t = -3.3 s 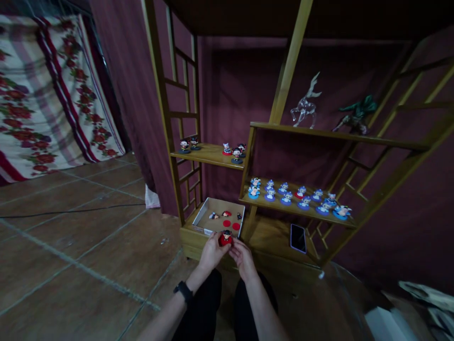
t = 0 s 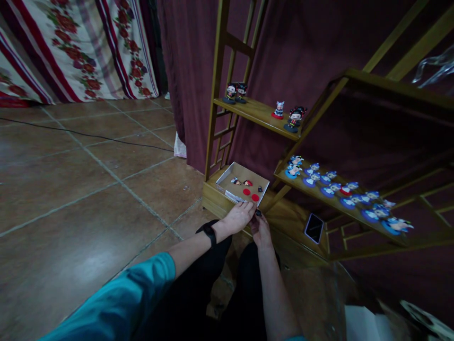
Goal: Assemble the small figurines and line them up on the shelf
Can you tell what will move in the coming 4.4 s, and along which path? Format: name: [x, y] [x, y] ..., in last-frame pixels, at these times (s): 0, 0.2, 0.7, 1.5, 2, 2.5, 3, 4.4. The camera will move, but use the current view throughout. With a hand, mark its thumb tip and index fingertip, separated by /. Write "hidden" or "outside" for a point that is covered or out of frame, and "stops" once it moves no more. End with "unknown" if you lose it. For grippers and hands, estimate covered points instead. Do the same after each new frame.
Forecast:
black-haired figurine on red base: [257, 215] [255, 212] [251, 212] [251, 209] stops

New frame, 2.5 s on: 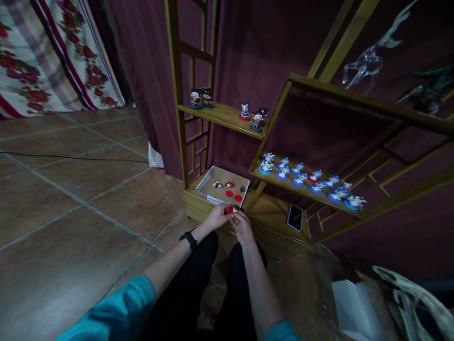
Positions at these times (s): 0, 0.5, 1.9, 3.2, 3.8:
black-haired figurine on red base: [232, 209] [230, 210] [232, 208] [223, 94] [238, 100]
right hand: [235, 214]/[236, 210] [233, 215]/[235, 207] [239, 213]/[238, 209] [244, 215]/[240, 210] [246, 213]/[241, 209]

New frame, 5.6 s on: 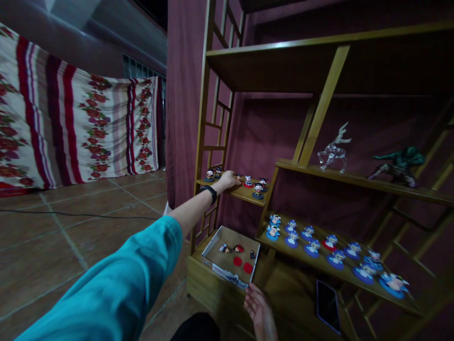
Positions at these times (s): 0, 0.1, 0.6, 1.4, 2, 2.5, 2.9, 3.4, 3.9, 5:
right hand: [258, 295]/[252, 288] [257, 295]/[252, 288] [256, 291]/[253, 286] [257, 291]/[254, 285] [257, 292]/[253, 285] [256, 291]/[252, 285] [257, 291]/[252, 285] [258, 292]/[252, 285] [258, 291]/[253, 284] [248, 282]/[247, 282]

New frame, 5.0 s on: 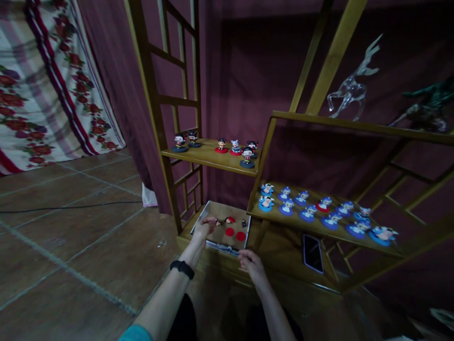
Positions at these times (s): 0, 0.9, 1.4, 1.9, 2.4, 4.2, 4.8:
small white and blue figurine: [216, 223] [215, 219] [216, 221] [225, 224] [236, 227] hidden hidden
right hand: [241, 255]/[240, 254] [234, 240]/[230, 237] [232, 242]/[228, 240] [233, 242]/[231, 237] [235, 230]/[236, 226] unknown

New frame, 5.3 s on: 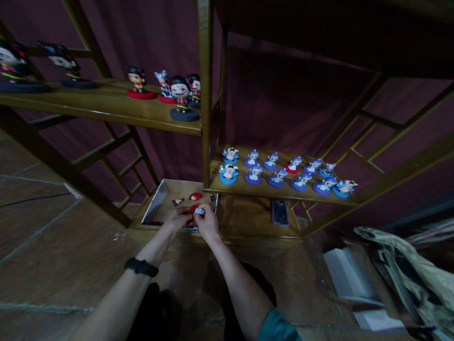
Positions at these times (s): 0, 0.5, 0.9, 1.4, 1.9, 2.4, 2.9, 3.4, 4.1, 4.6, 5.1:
left hand: [195, 217]/[197, 212] [196, 214]/[194, 212] [195, 214]/[193, 212] [195, 215]/[194, 213] [197, 214]/[196, 214] [195, 214]/[194, 211] [191, 212]/[191, 212] [191, 210]/[189, 211] stops

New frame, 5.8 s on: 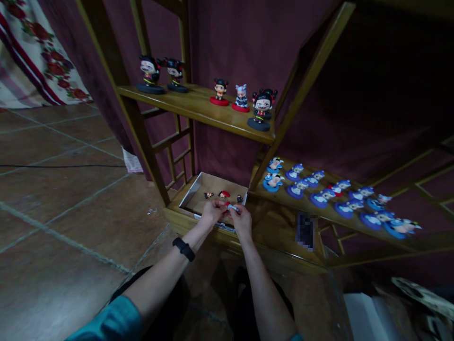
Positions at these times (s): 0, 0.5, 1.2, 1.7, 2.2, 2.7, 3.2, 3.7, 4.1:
small white and blue figurine: [233, 207] [231, 210] [229, 213] [228, 213] [227, 214] [225, 209] stops
round red figurine base: [225, 207] [224, 208] [223, 213] [220, 213] [220, 213] [221, 214] stops
left hand: [231, 207]/[227, 207] [228, 210]/[226, 208] [225, 212]/[225, 212] [222, 213]/[222, 211] unknown
right hand: [232, 209]/[232, 207] [230, 209]/[229, 210] [228, 212]/[227, 214] [227, 213]/[225, 215] [227, 213]/[226, 216] [227, 214]/[226, 211] [227, 212]/[226, 208] [226, 214]/[227, 209] [228, 216]/[229, 210]

